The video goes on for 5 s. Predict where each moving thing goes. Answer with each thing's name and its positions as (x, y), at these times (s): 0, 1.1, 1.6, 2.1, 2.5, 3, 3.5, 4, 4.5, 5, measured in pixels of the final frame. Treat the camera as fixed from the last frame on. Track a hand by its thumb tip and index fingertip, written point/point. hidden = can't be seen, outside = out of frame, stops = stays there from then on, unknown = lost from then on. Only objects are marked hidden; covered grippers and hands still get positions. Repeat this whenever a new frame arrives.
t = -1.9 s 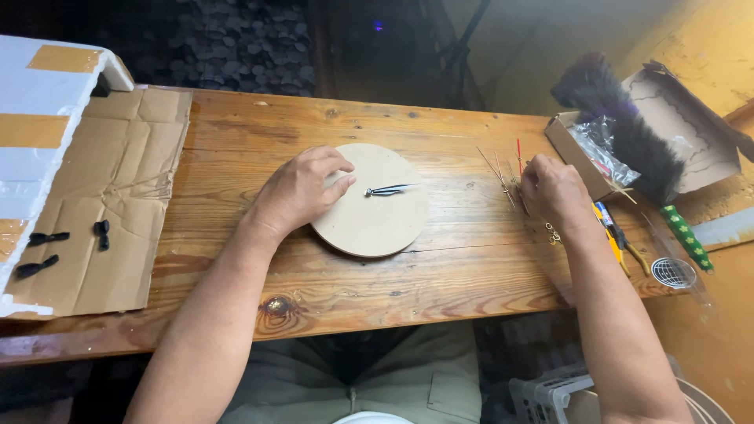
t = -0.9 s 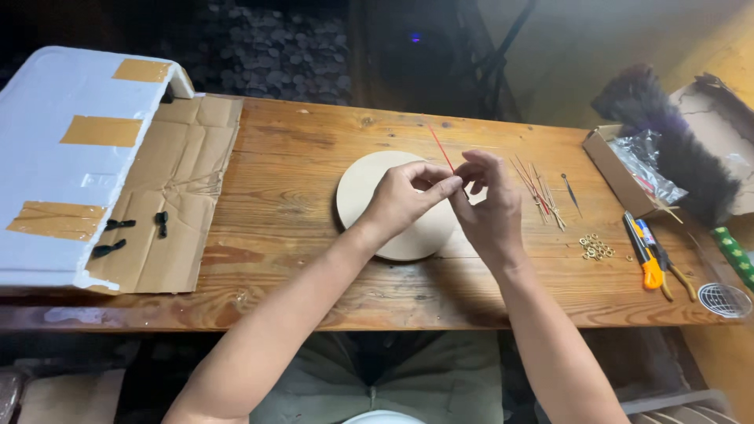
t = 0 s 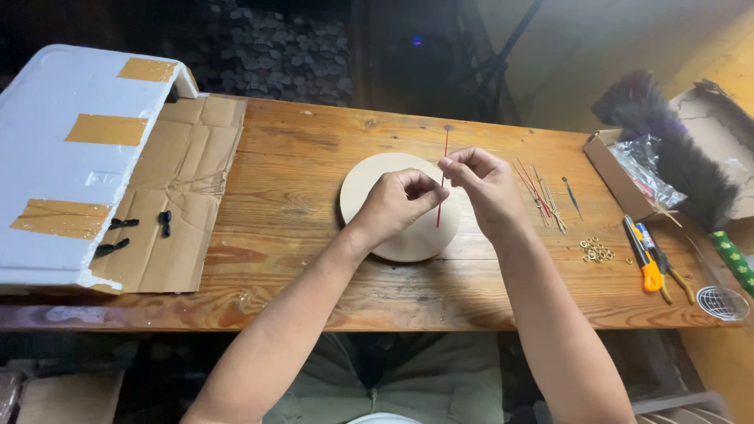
red clock second hand: (443, 177) (411, 150) (433, 176) (456, 159) (449, 167) (438, 169) (430, 180) (426, 189) (434, 186) (445, 191)
left hand: (444, 194)/(442, 193) (420, 156)/(418, 161) (437, 192)/(434, 185) (433, 183)/(430, 184) (420, 171)/(419, 174) (406, 167)/(403, 176) (411, 173)/(409, 184) (408, 179)/(408, 187) (395, 168)/(395, 176) (392, 185)/(393, 171)
right hand: (441, 163)/(444, 163) (425, 209)/(426, 217) (429, 170)/(430, 171) (455, 154)/(455, 158) (471, 156)/(471, 164) (477, 162)/(483, 159) (430, 176)/(425, 178) (420, 187)/(417, 182) (430, 187)/(427, 183) (437, 188)/(435, 186)

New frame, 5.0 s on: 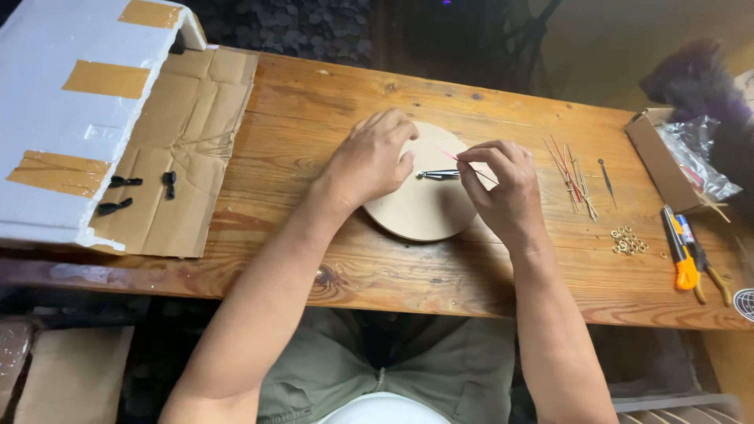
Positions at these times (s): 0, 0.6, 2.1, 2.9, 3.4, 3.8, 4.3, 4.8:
red clock second hand: (470, 166) (477, 160) (443, 175) (445, 176) (443, 176) (443, 176) hidden hidden
left hand: (411, 157)/(413, 141) (391, 178)/(386, 157) (417, 170)/(416, 169) stops
right hand: (461, 163)/(459, 160) (477, 160)/(476, 155) (435, 174)/(432, 167) (435, 176)/(431, 169) (443, 166)/(439, 161) (436, 168)/(452, 167) stops

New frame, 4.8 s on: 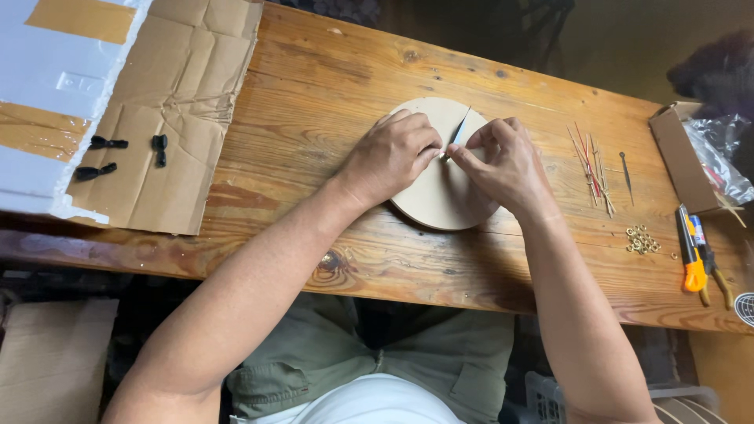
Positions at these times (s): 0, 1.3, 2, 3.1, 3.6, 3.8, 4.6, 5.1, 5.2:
left hand: (436, 151)/(434, 151) (437, 153)/(438, 152) (438, 153)/(437, 152) (445, 153)/(448, 155) (442, 153)/(450, 160) (444, 153)/(453, 159) (444, 154)/(455, 157) stops

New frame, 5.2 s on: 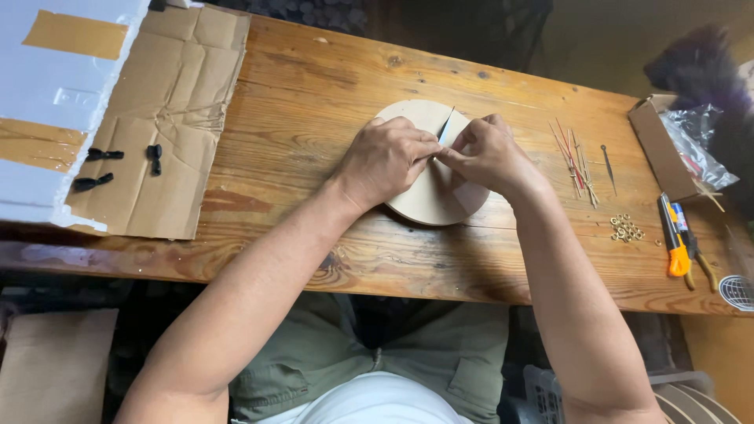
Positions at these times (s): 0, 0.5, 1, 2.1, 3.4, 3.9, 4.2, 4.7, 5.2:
round wooden clock face with black hands: (434, 161) (433, 161) (432, 162) (427, 151) (415, 151) (414, 157) stops
red clock second hand: hidden (454, 157) (453, 159) (442, 138) (430, 153) stops
left hand: (427, 155)/(441, 152) (429, 160)/(433, 156) (429, 160)/(432, 158) (370, 123)/(376, 127) (371, 123)/(361, 107) (371, 126)/(365, 111) (405, 153)/(414, 150) (408, 157)/(416, 152) (408, 160)/(421, 138)
right hand: (439, 157)/(459, 155) (456, 149)/(462, 145) (471, 139)/(469, 131) (493, 142)/(483, 138) (475, 152)/(478, 136) (475, 157)/(475, 144) (465, 149)/(472, 133) (438, 165)/(445, 157) (441, 157)/(450, 152)

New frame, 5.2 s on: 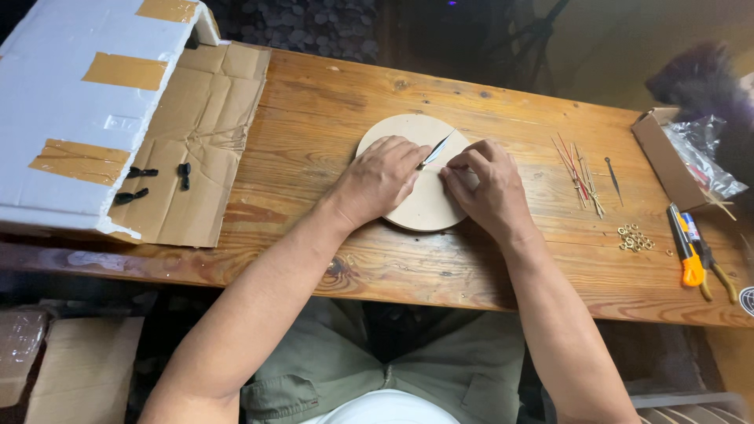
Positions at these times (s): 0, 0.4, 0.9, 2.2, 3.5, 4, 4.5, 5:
left hand: (414, 175)/(426, 154) (411, 177)/(430, 153) (409, 175)/(437, 152) (433, 167)/(427, 166) stops

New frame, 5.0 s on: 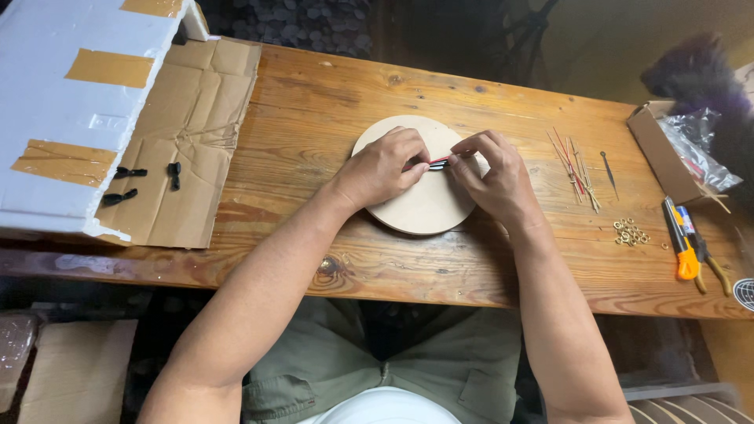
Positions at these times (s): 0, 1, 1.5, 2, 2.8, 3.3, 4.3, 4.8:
left hand: (426, 167)/(425, 165) (421, 170)/(417, 166) (424, 219)/(408, 154) (416, 174)/(408, 133) (408, 182)/(411, 160) (408, 180)/(409, 172) (409, 179)/(408, 174) (413, 171)/(409, 170)
right hand: (451, 159)/(454, 151) (471, 155)/(466, 146) (491, 156)/(488, 141) (482, 166)/(472, 154) (452, 175)/(452, 156) (431, 180)/(428, 164) (426, 173)/(429, 166) (429, 171)/(427, 166)

